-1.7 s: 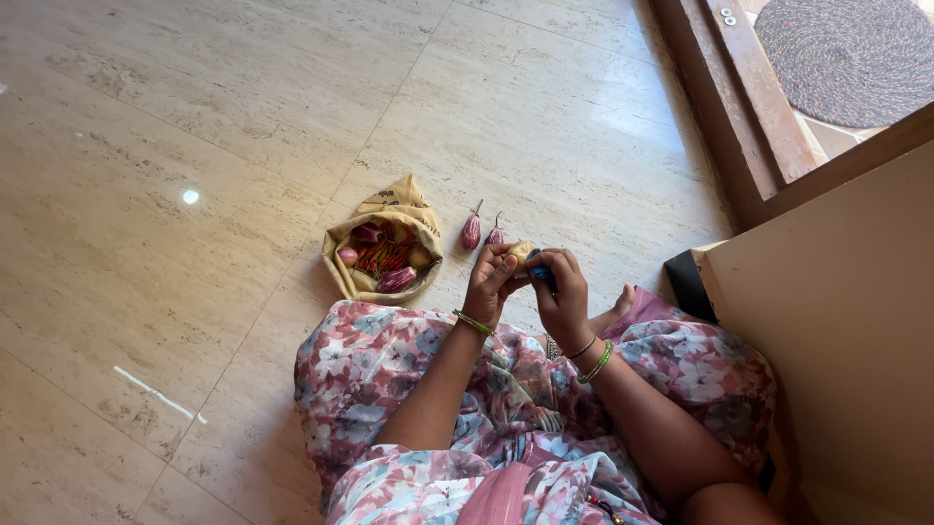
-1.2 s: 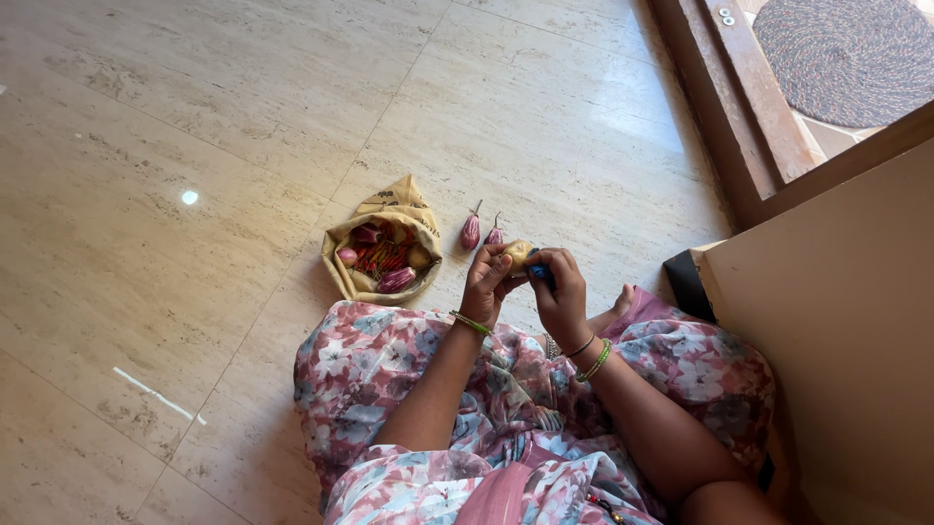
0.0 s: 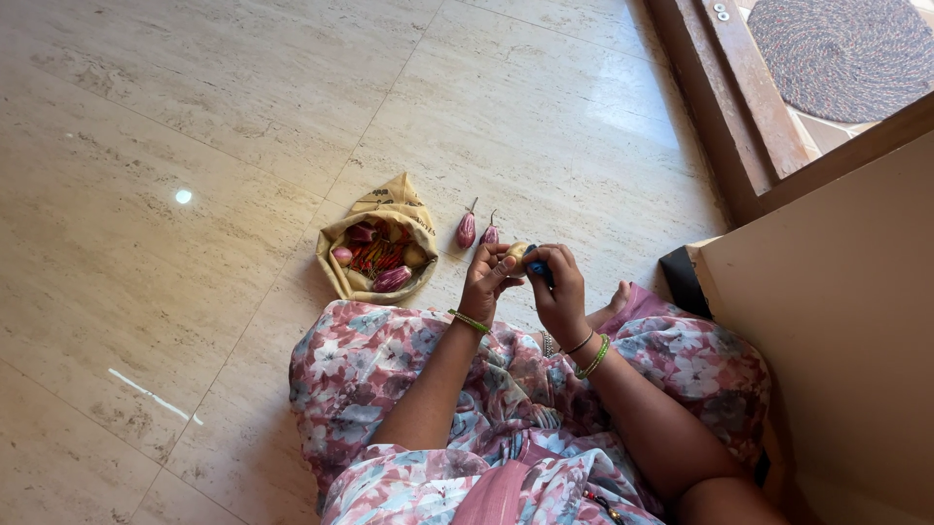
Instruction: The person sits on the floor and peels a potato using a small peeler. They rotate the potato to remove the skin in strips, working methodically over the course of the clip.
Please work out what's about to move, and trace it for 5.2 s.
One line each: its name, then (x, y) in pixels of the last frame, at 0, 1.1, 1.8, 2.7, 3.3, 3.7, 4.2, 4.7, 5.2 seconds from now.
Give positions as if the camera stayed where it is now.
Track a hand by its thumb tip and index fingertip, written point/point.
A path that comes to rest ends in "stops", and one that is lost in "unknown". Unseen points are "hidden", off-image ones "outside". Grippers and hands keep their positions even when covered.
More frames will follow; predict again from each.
right hand: (530, 267)/(532, 257) (523, 270)/(523, 259) (536, 257)/(534, 246) (527, 268)/(527, 259) (534, 260)/(533, 250) (540, 255)/(539, 246) (517, 279)/(514, 266) (541, 251)/(538, 245) (524, 270)/(519, 258)

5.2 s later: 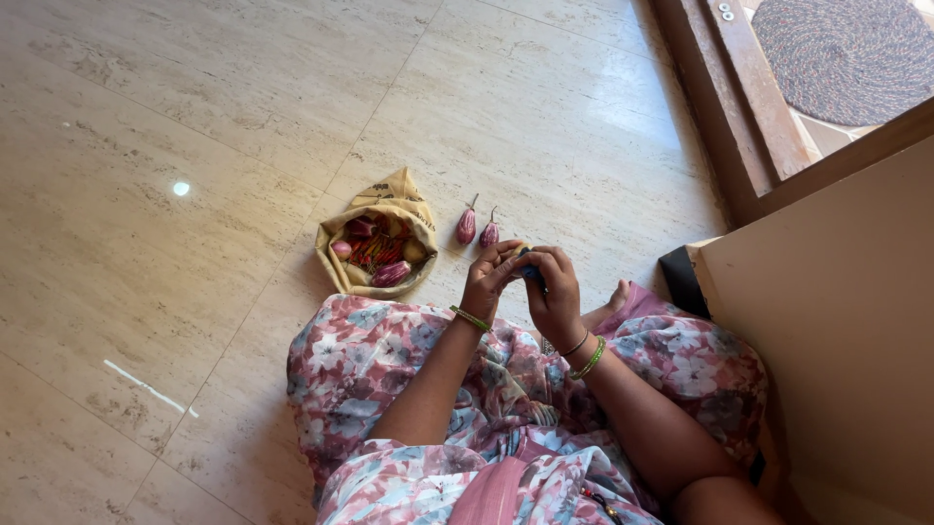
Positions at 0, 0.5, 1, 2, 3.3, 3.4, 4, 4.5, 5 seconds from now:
small blue peeler: (530, 268) (534, 267) (531, 266) (531, 265) (518, 269) (517, 268) (536, 265) (550, 260) (533, 269)
left hand: (513, 257)/(518, 241) (513, 260)/(519, 244) (521, 269)/(520, 248) (516, 262)/(515, 245) (499, 249)/(503, 247) (503, 252)/(504, 246) (499, 249)/(499, 245) (516, 261)/(515, 249) (503, 249)/(501, 242)
right hand: (528, 271)/(524, 259) (532, 273)/(529, 262) (534, 272)/(532, 261) (531, 268)/(531, 259) (522, 280)/(514, 269) (521, 280)/(513, 268) (535, 272)/(531, 259) (551, 266)/(546, 253) (534, 273)/(530, 262)

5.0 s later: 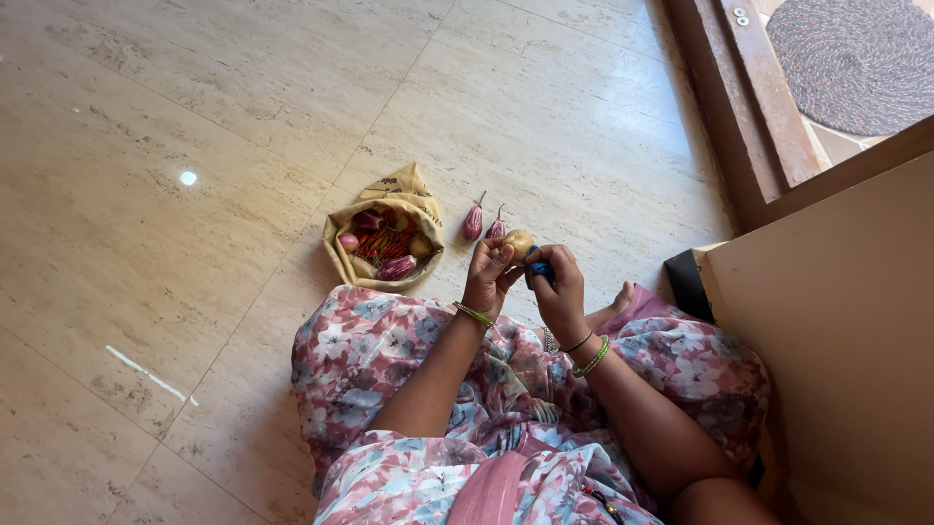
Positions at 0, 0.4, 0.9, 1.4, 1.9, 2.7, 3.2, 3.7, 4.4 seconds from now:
small yellow-brown potato: (518, 245) (521, 250) (525, 256) (531, 261) (523, 254) (519, 257) (533, 259) (525, 260) (522, 257)
small blue peeler: (537, 267) (546, 263) (553, 253) (554, 252) (537, 265) (533, 264) (555, 249) (537, 261) (532, 270)
left hand: (507, 246)/(505, 239) (513, 249)/(510, 244) (511, 251)/(521, 241) (522, 261)/(530, 244) (518, 256)/(523, 236) (519, 260)/(525, 239) (523, 263)/(531, 242) (528, 269)/(529, 243) (535, 275)/(518, 230)
right hand: (538, 271)/(534, 260) (543, 267)/(541, 256) (549, 257)/(544, 247) (556, 256)/(550, 245) (539, 271)/(534, 260) (538, 272)/(529, 262) (557, 257)/(548, 243) (546, 266)/(534, 256) (542, 272)/(528, 261)

